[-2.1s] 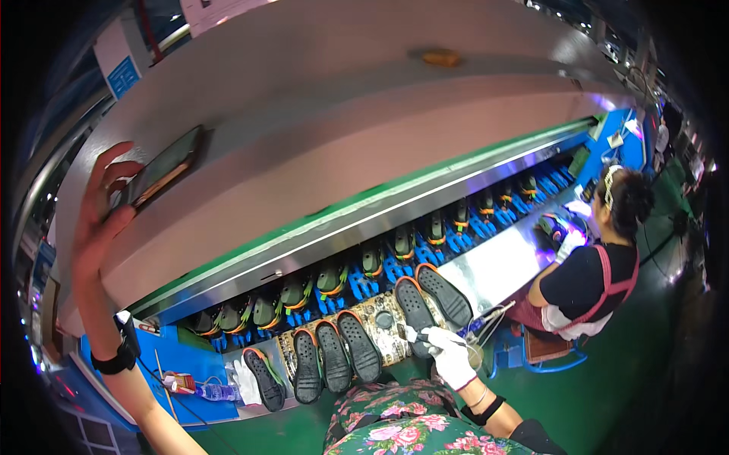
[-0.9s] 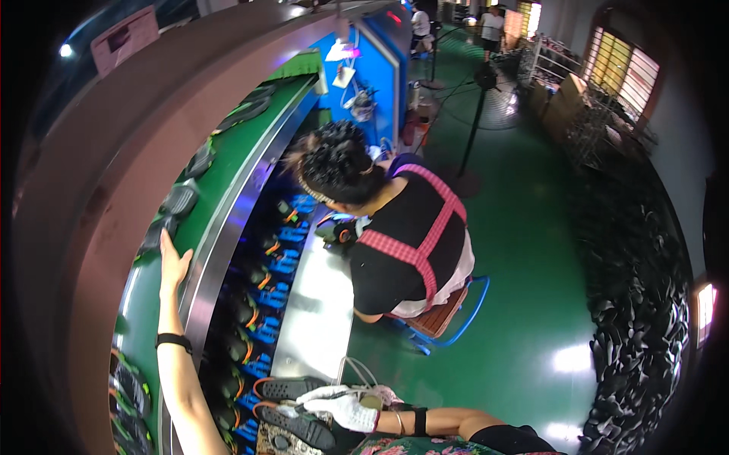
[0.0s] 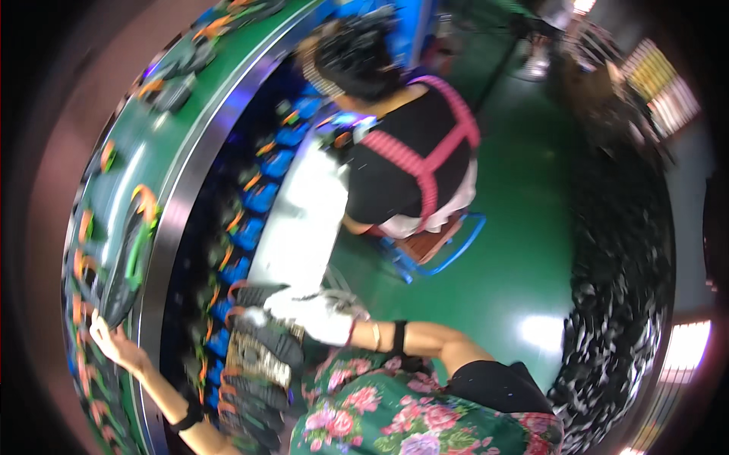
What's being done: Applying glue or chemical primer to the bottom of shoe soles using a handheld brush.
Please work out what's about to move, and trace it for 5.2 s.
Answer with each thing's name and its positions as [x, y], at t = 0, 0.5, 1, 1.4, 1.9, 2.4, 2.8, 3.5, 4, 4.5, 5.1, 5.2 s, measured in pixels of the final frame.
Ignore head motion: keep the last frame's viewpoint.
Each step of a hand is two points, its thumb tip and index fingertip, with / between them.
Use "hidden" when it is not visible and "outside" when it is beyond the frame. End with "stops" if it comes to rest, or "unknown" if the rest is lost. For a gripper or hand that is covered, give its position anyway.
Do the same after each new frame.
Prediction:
glue brush with feed tube: [279, 313] [257, 312] [237, 345] [243, 343] [224, 340] [213, 339] [214, 340] [219, 330] [230, 338] [231, 318] [235, 314] [235, 313]
black sole with orange and green trim: [128, 264] [217, 395] [268, 372] [261, 373] [241, 354] [254, 337] [245, 336] [243, 329] [241, 327] [238, 321] [220, 305] [220, 305]
left hand: [99, 322]/[96, 311] [152, 380]/[154, 372] [212, 357]/[233, 333] [244, 369]/[276, 339] [234, 361]/[249, 325] [243, 359]/[268, 317] [246, 358]/[267, 320] [243, 347]/[267, 311] [241, 343]/[260, 312] [235, 340]/[250, 314] [218, 325]/[243, 292] [218, 322]/[244, 290]
right hand: [281, 309]/[272, 306] [278, 313]/[259, 306] [262, 343]/[245, 345] [254, 345]/[245, 332] [237, 343]/[227, 338] [241, 350]/[220, 342] [251, 356]/[226, 352] [256, 352]/[233, 346] [262, 345]/[245, 338] [264, 340]/[246, 336] [270, 329]/[252, 323] [269, 328]/[252, 324]

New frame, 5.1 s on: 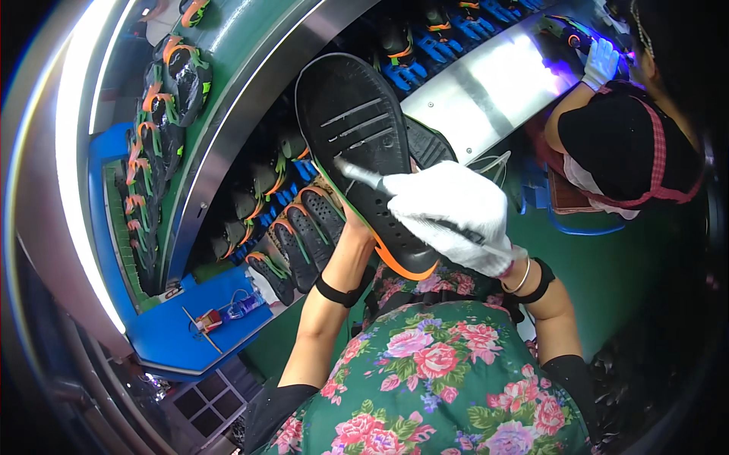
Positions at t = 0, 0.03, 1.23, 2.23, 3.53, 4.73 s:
glue brush with feed tube: [376, 181] [376, 179] [387, 226] [406, 229] [419, 223] [439, 214]
black sole with orange and green trim: [367, 165] [365, 164] [346, 148] [333, 141] [350, 120] [363, 127]
left hand: [330, 166]/[388, 145] [332, 164]/[390, 143] [296, 172]/[383, 138] [274, 175]/[372, 131] [313, 144]/[391, 115] [357, 138]/[404, 119]
right hand: [411, 227]/[394, 210] [411, 224]/[393, 210] [420, 259]/[409, 248] [437, 260]/[428, 245] [444, 255]/[439, 241] [465, 241]/[459, 228]

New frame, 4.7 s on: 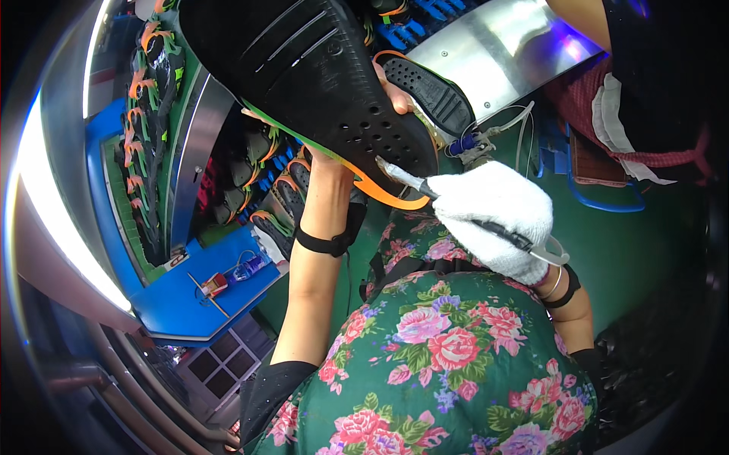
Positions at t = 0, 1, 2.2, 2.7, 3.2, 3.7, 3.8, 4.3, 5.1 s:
glue brush with feed tube: [421, 185] [404, 180] [403, 181] [422, 151] [414, 154] [421, 158] [419, 143] [387, 100] [420, 108]
black sole with orange and green trim: [321, 89] [328, 63] [434, 88] [395, 106] [389, 141] [403, 132] [404, 128] [419, 118] [394, 82]
left hand: [317, 102]/[371, 75] [314, 77]/[376, 54] [363, 40]/[427, 65] [355, 80]/[407, 79] [351, 142]/[387, 132] [340, 163]/[417, 133] [343, 150]/[418, 121] [363, 148]/[426, 124] [348, 108]/[417, 70]
right hand: [453, 218]/[444, 204] [437, 224]/[423, 212] [441, 226]/[421, 221] [447, 162]/[441, 145] [435, 183]/[420, 162] [447, 189]/[441, 179] [451, 191]/[438, 168] [426, 161]/[400, 138] [453, 159]/[447, 139]

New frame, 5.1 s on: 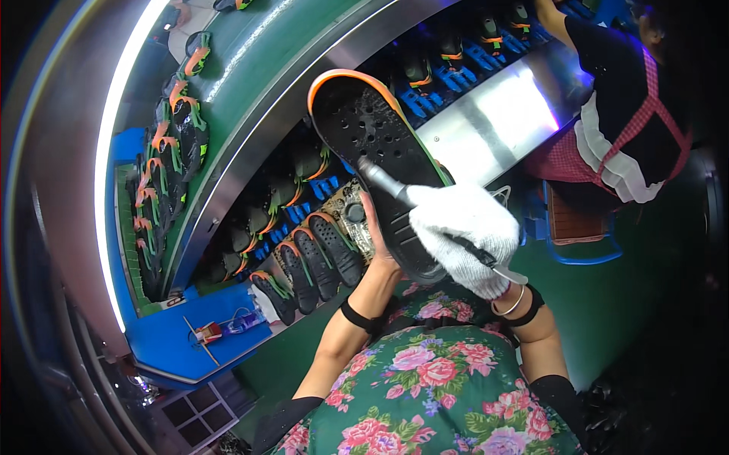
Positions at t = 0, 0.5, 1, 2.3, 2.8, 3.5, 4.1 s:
glue brush with feed tube: [403, 193] [400, 205] [405, 228] [421, 278] [424, 271] [431, 276] [498, 119]
black sole with orange and green trim: [387, 171] [372, 158] [368, 149] [393, 159] [421, 169] [461, 182] [448, 190]
left hand: [351, 190]/[405, 161] [339, 177]/[414, 140] [339, 165]/[404, 131] [338, 178]/[427, 147] [368, 158]/[430, 160] [401, 167]/[432, 171] [411, 180]/[462, 184]
right hand: [426, 229]/[420, 215] [420, 247]/[410, 236] [430, 257]/[422, 242] [443, 286]/[438, 276] [454, 293]/[452, 285] [462, 297]/[454, 294] [511, 152]/[504, 136]

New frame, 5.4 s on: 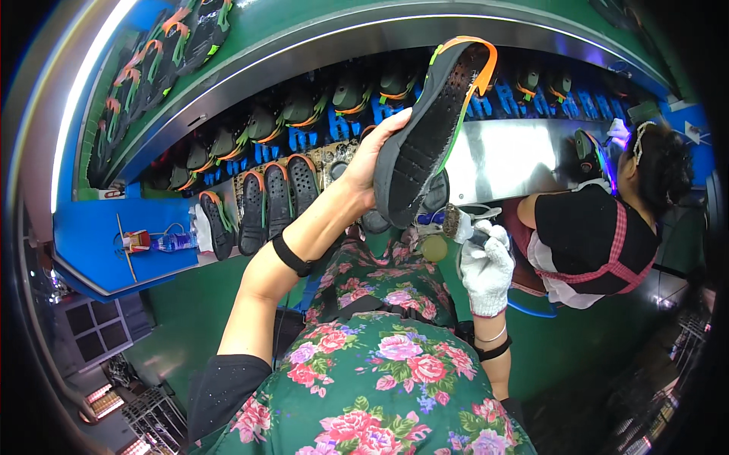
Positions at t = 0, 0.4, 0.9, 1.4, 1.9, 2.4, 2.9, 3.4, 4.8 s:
glue brush with feed tube: [474, 233] [469, 227] [445, 225] [432, 220] [420, 221] [415, 209] [423, 204] [422, 201] [416, 182]
black sole with orange and green trim: [431, 131] [384, 105] outside [259, 4] stops
black sole with orange and green trim: hidden hidden hidden hidden hidden hidden hidden [332, 6] [374, 207]
left hand: [404, 109]/[438, 121] [333, 98]/[401, 95] [216, 31]/[274, 7] [254, 26]/[216, 28] [228, 38]/[216, 29] outside outside [245, 44]/[244, 33] [323, 174]/[385, 185]
right hand: [488, 246]/[493, 235] [485, 238]/[490, 232] [462, 235]/[465, 222] [450, 226]/[447, 213] [437, 225]/[429, 211] [429, 217]/[430, 206] [438, 211]/[435, 200] [435, 206]/[430, 194] [428, 202]/[430, 178]

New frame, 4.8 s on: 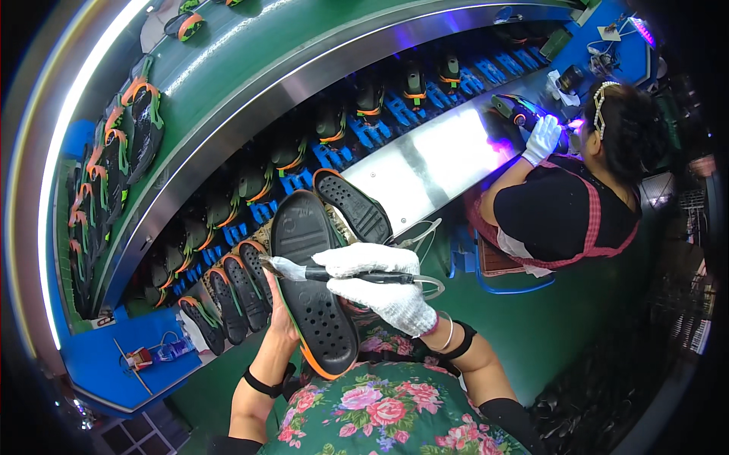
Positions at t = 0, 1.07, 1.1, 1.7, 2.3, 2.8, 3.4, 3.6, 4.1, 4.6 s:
glue brush with feed tube: [316, 273] [319, 243] [326, 236] [319, 224] [332, 225] [328, 266] [339, 272] [347, 262] [348, 284] [356, 282]
black sole with orange and green trim: [312, 284] [348, 245] [349, 246] [334, 235] [329, 234] [319, 232] [318, 224] [312, 220] [309, 217] [310, 211]
left hand: [258, 272]/[313, 261] [290, 254]/[350, 223] [291, 255]/[351, 223] [323, 248]/[353, 228] [310, 241]/[354, 225] [317, 240]/[344, 219] [271, 230]/[357, 221] [287, 230]/[350, 214] [278, 228]/[341, 205] [282, 222]/[343, 200]
right hand: [335, 285]/[326, 264] [358, 263]/[341, 245] [360, 259]/[344, 240] [346, 275]/[323, 256] [356, 275]/[343, 262] [357, 290]/[345, 279] [364, 303]/[351, 295] [371, 300]/[357, 289] [374, 310]/[368, 301] [383, 312]/[373, 304]

